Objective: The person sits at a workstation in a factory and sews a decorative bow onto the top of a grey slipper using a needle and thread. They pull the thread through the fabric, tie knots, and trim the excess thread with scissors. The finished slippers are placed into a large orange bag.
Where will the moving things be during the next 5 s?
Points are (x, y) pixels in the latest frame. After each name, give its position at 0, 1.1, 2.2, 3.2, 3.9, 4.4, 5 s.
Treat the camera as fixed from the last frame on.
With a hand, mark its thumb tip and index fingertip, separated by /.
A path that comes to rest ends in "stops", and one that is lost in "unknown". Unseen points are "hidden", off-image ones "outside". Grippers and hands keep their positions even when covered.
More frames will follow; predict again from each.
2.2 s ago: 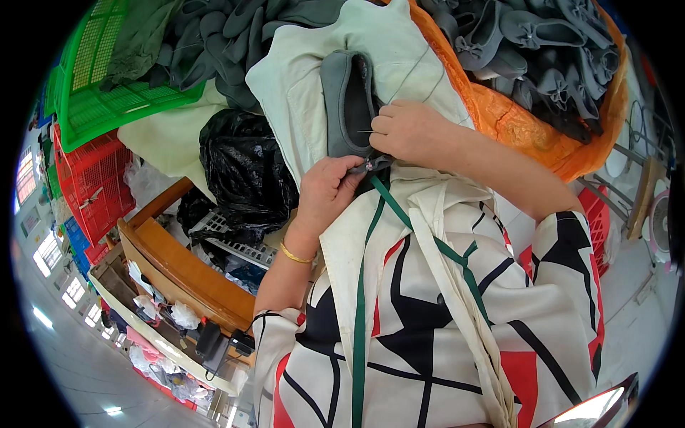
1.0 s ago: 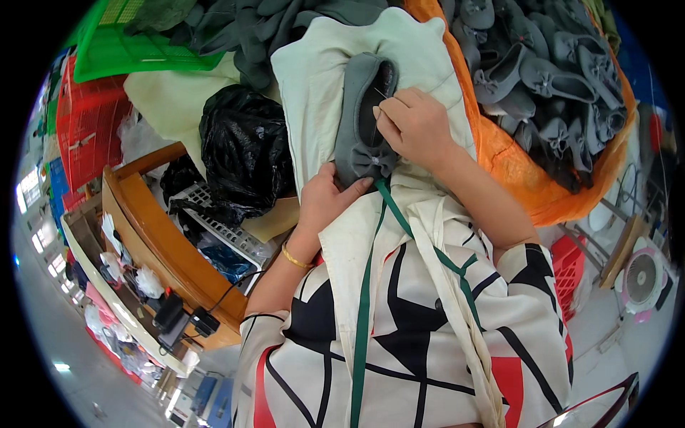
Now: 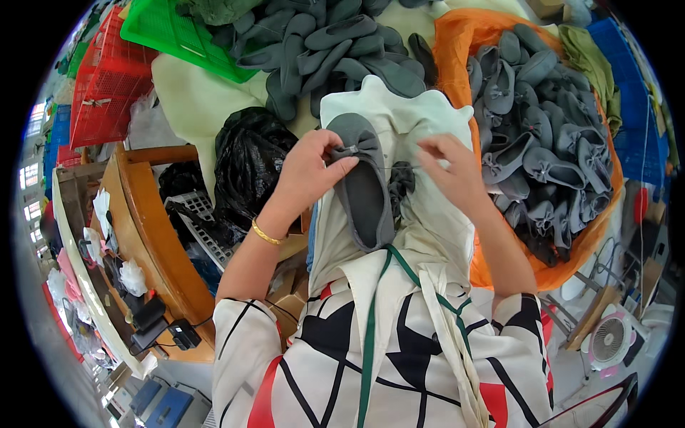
needle and thread: (417, 151) (377, 173) (412, 163) (379, 163) (366, 159) (360, 161) (359, 156)
left hand: (350, 160)/(338, 150) (356, 153)/(349, 154) (350, 141)/(345, 141) (355, 143)/(350, 148) (356, 145)/(351, 150) (353, 143)/(349, 150) (350, 143)/(349, 148)
right hand: (420, 157)/(423, 145) (372, 180)/(386, 178) (436, 156)/(426, 173) (389, 173)/(391, 167) (378, 171)/(377, 167) (367, 169)/(370, 163) (373, 167)/(372, 161)

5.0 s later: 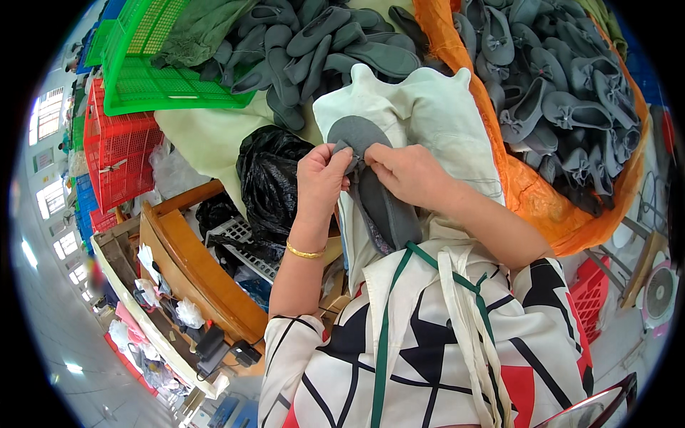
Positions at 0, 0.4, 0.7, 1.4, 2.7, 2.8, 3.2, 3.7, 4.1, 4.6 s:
grey slipper with bow: (375, 190) (375, 191) (373, 190) (379, 191) (380, 190) (380, 190) (385, 195) (392, 218) (404, 222) (413, 212)
needle and thread: (361, 159) (361, 158) (360, 159) (352, 111) (374, 93) (371, 93) (375, 129) (419, 154) (451, 174) (485, 199)
left hand: (348, 148)/(349, 153) (348, 147)/(351, 154) (346, 147)/(349, 151) (351, 148)/(354, 152) (364, 168)/(348, 143) (364, 167)/(348, 143) (362, 160)/(361, 140) (409, 181)/(407, 175) (418, 192)/(426, 185) (431, 179)/(435, 164)
right hand: (378, 166)/(375, 161) (373, 166)/(373, 161) (370, 165)/(372, 157) (352, 111)/(357, 112) (383, 100)/(389, 104) (378, 95)/(381, 104) (382, 114)/(384, 139) (450, 195)/(453, 212) (455, 215)/(461, 233) (493, 192)/(489, 183)

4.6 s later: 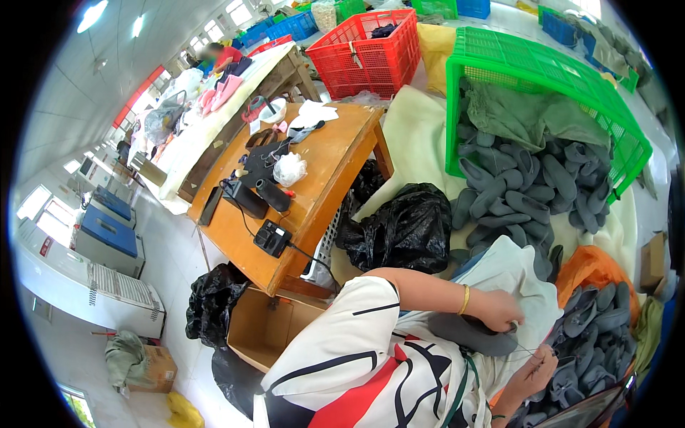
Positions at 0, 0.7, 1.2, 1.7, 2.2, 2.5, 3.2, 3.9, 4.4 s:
grey slipper with bow: (473, 334) (469, 337) (468, 337) (466, 335) (478, 338) (476, 337) (478, 338) (488, 340) (484, 341)
needle and thread: (531, 353) (512, 338) (500, 328) (497, 322) (546, 407) outside outside (503, 352) (504, 334)
left hand: (505, 329)/(511, 326) (497, 338)/(490, 336) (488, 331)/(484, 328) (493, 326)/(489, 327) (497, 319)/(493, 322) (496, 321)/(491, 321) (496, 329)/(498, 322) (496, 341)/(488, 340) (491, 336)/(487, 336)
right hand: (539, 352)/(539, 348) (532, 388)/(535, 383) (502, 338)/(503, 337) (502, 329)/(502, 328) (554, 416)/(550, 416) outside outside (499, 357)/(503, 358) (504, 345)/(507, 341)

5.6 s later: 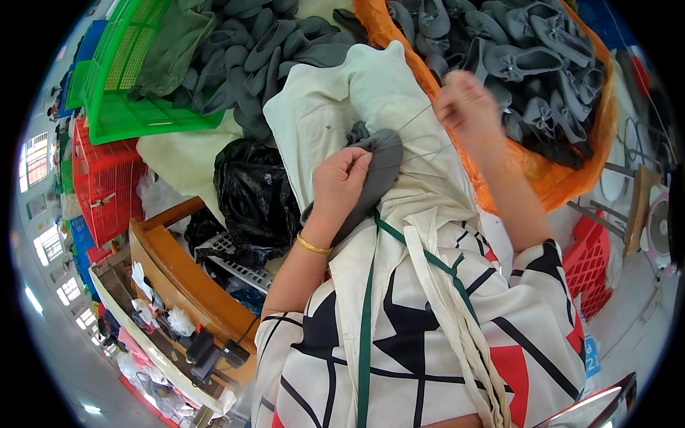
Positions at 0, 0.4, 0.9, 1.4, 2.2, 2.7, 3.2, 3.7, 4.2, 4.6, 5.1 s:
grey slipper with bow: (367, 182) (369, 182) (372, 182) (368, 185) (361, 184) (366, 183) (363, 190) (361, 190) (366, 180) (366, 175) (347, 195)
needle and thread: (437, 103) (569, 92) (594, 87) (553, 63) hidden hidden hidden hidden (413, 138) (431, 126) hidden
small thread scissors: hidden hidden hidden hidden (393, 209) (398, 160) (385, 149) (388, 169) (392, 190) stops
left hand: (367, 157)/(365, 156) (363, 156)/(362, 157) (371, 155)/(366, 158) (365, 148)/(362, 149) (367, 138)/(364, 140) (367, 141)/(368, 143) (366, 143)/(367, 147) (365, 143)/(367, 145) (372, 180)/(371, 182) (383, 161)/(390, 160) (379, 195)/(368, 196)
right hand: (451, 87)/(452, 89) (586, 92)/(583, 93) (613, 90)/(613, 95) (567, 59)/(560, 58) (369, 219)/(404, 201) (397, 177)/(397, 168) (383, 158)/(396, 150) (381, 172)/(393, 160) (411, 163)/(414, 157) (441, 132)/(439, 127) (372, 165)/(379, 154)

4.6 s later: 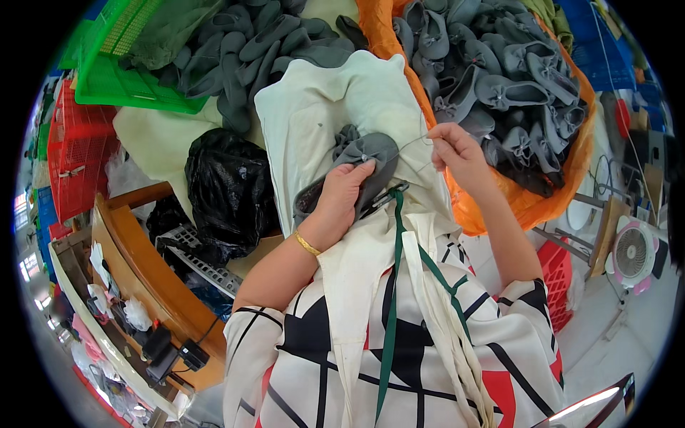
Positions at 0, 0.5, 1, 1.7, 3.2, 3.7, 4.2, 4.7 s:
grey slipper with bow: (351, 178) (333, 194) (385, 132) hidden hidden hidden hidden hidden
needle and thread: (422, 138) hidden hidden (448, 120) (355, 143) (342, 154) (355, 158) (349, 183)
grey fabric bow: hidden hidden hidden hidden (338, 173) (340, 186) (340, 187) (344, 193)
left hand: (371, 166)/(377, 166) (363, 198)/(352, 198) (369, 181)/(375, 167) (331, 159)/(332, 152) (334, 176)/(325, 170) (336, 197)/(331, 185) stops
right hand: (432, 144)/(429, 140) (363, 166)/(371, 157) (437, 132)/(429, 145) (456, 116)/(447, 118) (358, 157)/(353, 155) (346, 177)/(348, 172) (359, 167)/(355, 163) (366, 192)/(357, 189)

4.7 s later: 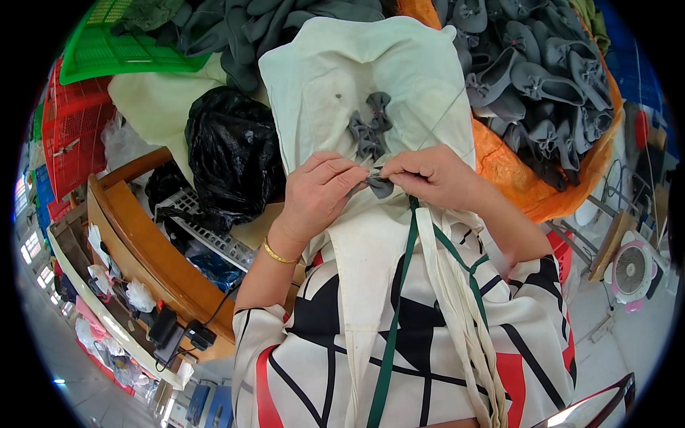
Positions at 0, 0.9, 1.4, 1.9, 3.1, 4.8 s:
needle and thread: (379, 168) (379, 181) (379, 181) (378, 176) (560, 98) hidden
grey fabric bow: (374, 180) (374, 192) (376, 188) (378, 175) (355, 134) (477, 58)
left hand: (360, 184)/(364, 171) (365, 195)/(369, 180) (376, 194)/(373, 179) (375, 187)/(373, 176) (338, 146)/(337, 136) outside
right hand: (398, 181)/(387, 176) (395, 187)/(382, 184) (392, 189)/(385, 187) (382, 181)/(372, 154) (587, 99)/(588, 110) (473, 60)/(482, 57)

